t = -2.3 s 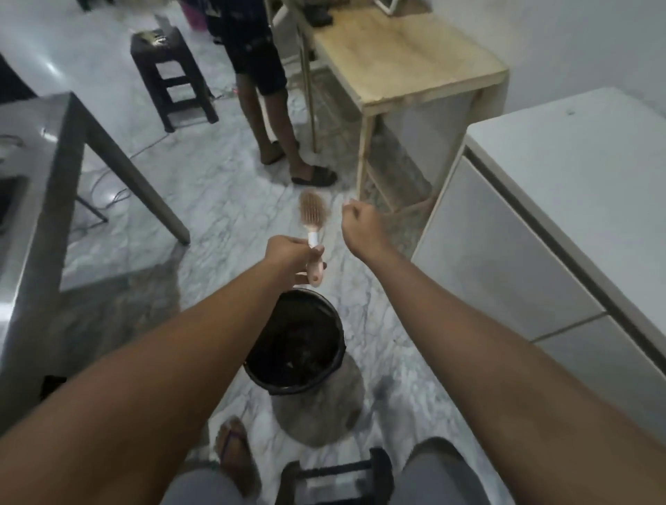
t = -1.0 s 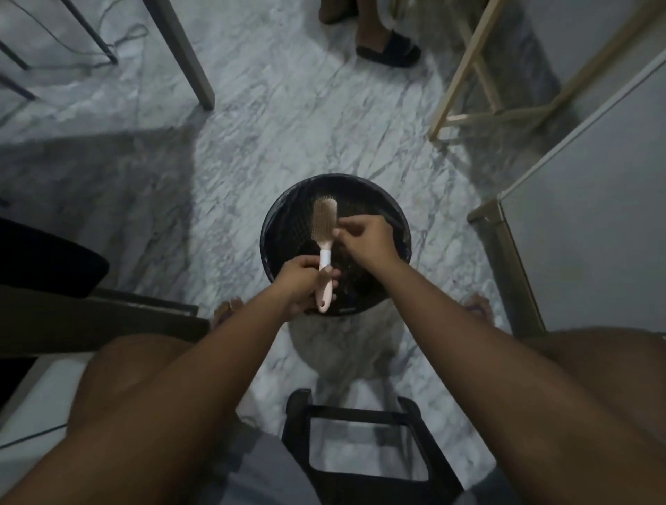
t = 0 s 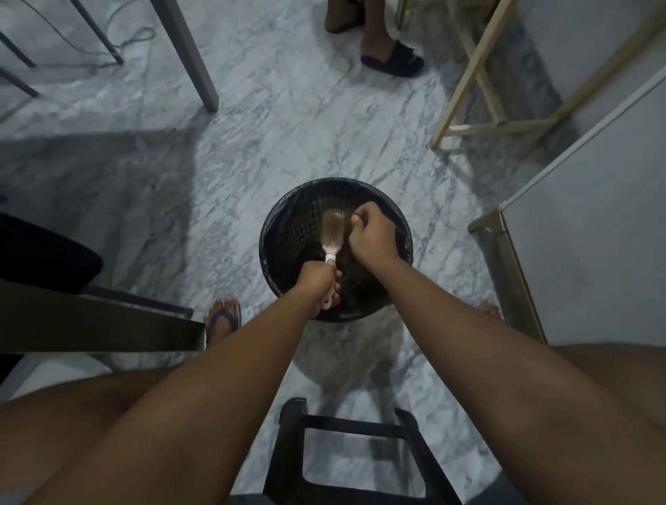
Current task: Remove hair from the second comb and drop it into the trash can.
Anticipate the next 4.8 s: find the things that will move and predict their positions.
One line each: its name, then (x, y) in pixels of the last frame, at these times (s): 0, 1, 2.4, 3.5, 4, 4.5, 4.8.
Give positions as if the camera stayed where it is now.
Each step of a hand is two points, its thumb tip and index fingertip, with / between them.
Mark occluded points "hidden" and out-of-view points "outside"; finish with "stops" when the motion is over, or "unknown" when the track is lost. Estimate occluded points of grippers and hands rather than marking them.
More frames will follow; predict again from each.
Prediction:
pale pink hairbrush: (331, 253) (293, 228) (324, 249) (312, 243) (294, 236) (314, 240) (322, 243)
left hand: (331, 263)/(340, 274) (298, 246)/(306, 239) (318, 269)/(328, 274) (307, 259)/(316, 265) (295, 252)/(305, 252) (311, 258)/(320, 262) (318, 261)/(328, 267)
right hand: (358, 218)/(355, 219) (361, 251)/(359, 255) (352, 262)/(357, 253) (325, 258)/(327, 248) (362, 269)/(368, 270) (330, 246)/(328, 250) (346, 242)/(341, 246)

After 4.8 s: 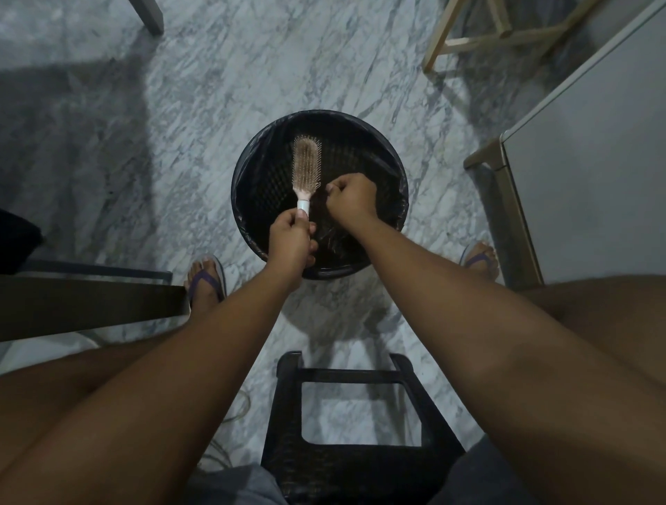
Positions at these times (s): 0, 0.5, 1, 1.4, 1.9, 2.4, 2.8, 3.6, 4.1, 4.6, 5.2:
pale pink hairbrush: (304, 191) (283, 202) (307, 193) (312, 191) (302, 190) (313, 190) (297, 189) (316, 196) (306, 193) (314, 198) (322, 197)
left hand: (301, 212)/(313, 218) (282, 221)/(291, 223) (305, 214)/(315, 214) (307, 217)/(317, 214) (298, 216)/(310, 213) (309, 212)/(321, 211) (295, 213)/(308, 213) (312, 220)/(324, 222) (305, 226)/(314, 216) (314, 215)/(325, 213) (328, 218)/(336, 205)
right hand: (331, 188)/(327, 193) (364, 123)/(358, 132) (306, 179)/(316, 153) (330, 151)/(333, 156) (331, 164)/(346, 141) (320, 173)/(322, 166) (361, 132)/(357, 133) (316, 167)/(318, 165) (360, 162)/(355, 155) (312, 182)/(318, 168) (338, 153)/(339, 143)

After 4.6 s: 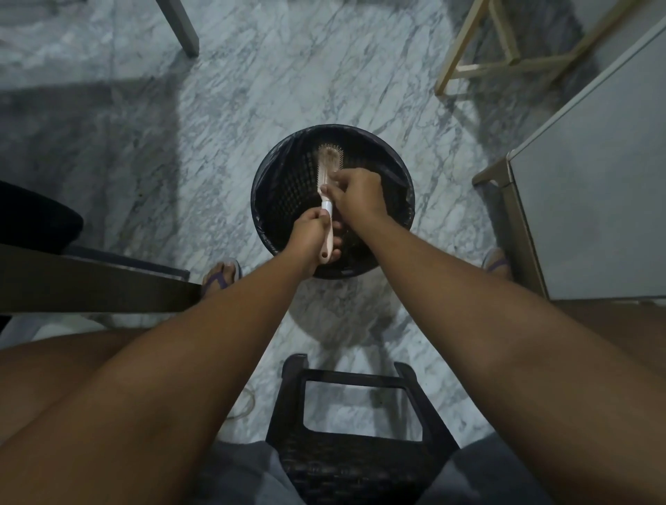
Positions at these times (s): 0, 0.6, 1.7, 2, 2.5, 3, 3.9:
left hand: (326, 218)/(336, 216) (338, 220)/(346, 210) (334, 229)/(345, 218) (326, 230)/(334, 218) (326, 230)/(337, 216) (321, 226)/(329, 213) (330, 224)/(339, 210)
right hand: (325, 187)/(331, 175) (350, 162)/(352, 153) (410, 140)/(406, 142) (367, 147)/(366, 142) (330, 166)/(332, 159) (371, 115)/(369, 120) (341, 157)/(343, 151)

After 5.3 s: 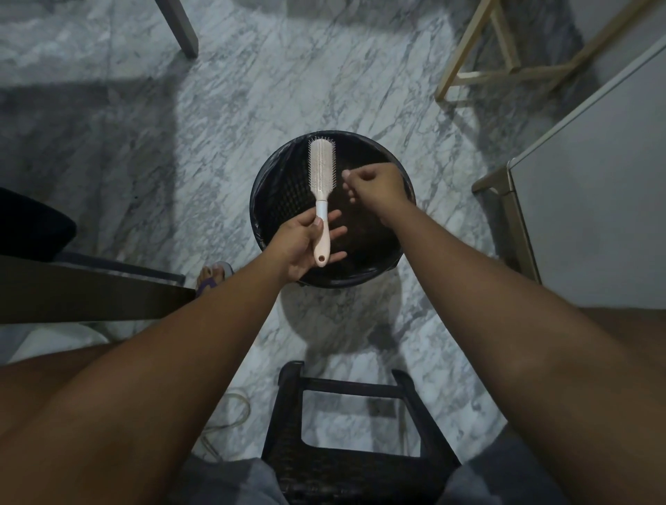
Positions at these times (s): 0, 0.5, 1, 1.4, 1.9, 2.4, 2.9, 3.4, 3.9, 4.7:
pale pink hairbrush: (322, 201) (318, 204) (329, 207) (340, 211) (329, 208) (331, 207) (329, 209) (333, 203) (341, 203) (325, 207)
left hand: (323, 223)/(333, 209) (319, 225)/(328, 211) (331, 231)/(338, 214) (342, 234)/(350, 221) (330, 230)/(339, 215) (332, 231)/(340, 215) (332, 233)/(340, 216) (337, 226)/(343, 210) (343, 226)/(352, 210) (327, 229)/(337, 216)
right hand: (349, 172)/(345, 183) (386, 173)/(381, 182) (335, 170)/(335, 163) (345, 171)/(347, 173) (371, 112)/(368, 116) (337, 174)/(342, 171) (353, 161)/(349, 169) (343, 165)/(345, 158) (347, 159)/(347, 163) (400, 168)/(391, 168)

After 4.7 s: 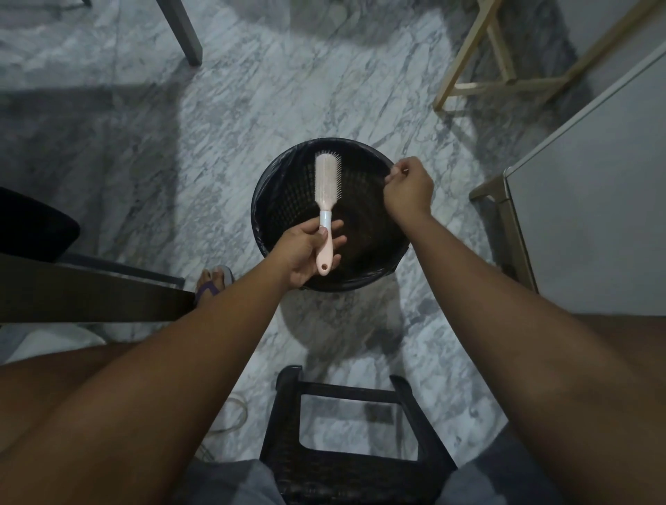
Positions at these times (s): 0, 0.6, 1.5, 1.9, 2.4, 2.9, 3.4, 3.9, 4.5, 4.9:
pale pink hairbrush: (326, 212) (328, 213) (329, 212) (336, 215) (329, 212) (343, 211) (332, 213) (335, 206) (338, 218) (340, 210)
left hand: (327, 234)/(337, 221) (331, 237)/(339, 219) (331, 236)/(340, 220) (338, 238)/(346, 222) (331, 234)/(339, 218) (345, 235)/(353, 215) (334, 235)/(343, 219) (335, 231)/(345, 214) (337, 243)/(346, 224) (341, 235)/(348, 217)
right hand: (399, 175)/(391, 175) (330, 185)/(336, 172) (383, 154)/(374, 158) (343, 173)/(350, 177) (369, 168)/(362, 156) (335, 174)/(342, 171) (369, 164)/(364, 161) (353, 168)/(352, 176) (333, 169)/(347, 147) (336, 159)/(346, 155)

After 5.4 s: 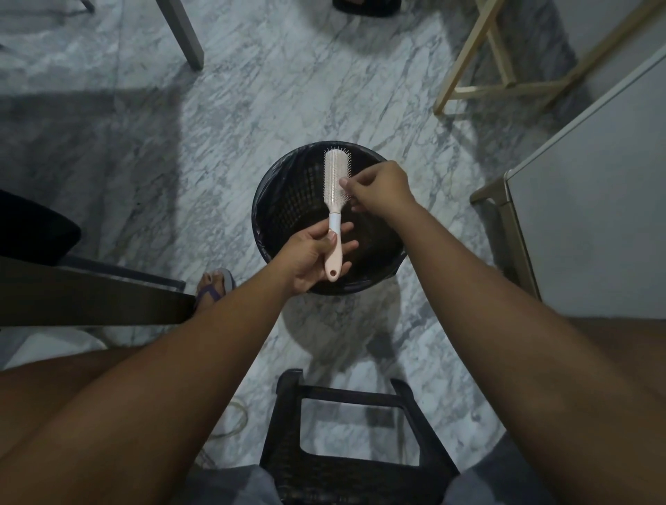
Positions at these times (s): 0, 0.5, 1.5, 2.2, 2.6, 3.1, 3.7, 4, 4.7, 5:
right hand: (343, 181)/(349, 190) (359, 189)/(361, 178) (341, 177)/(344, 179) (360, 136)/(357, 142) (363, 121)/(360, 122) (345, 187)/(346, 188) (349, 176)/(354, 188) (345, 183)/(352, 188) (368, 150)/(364, 159) (356, 142)/(350, 153)

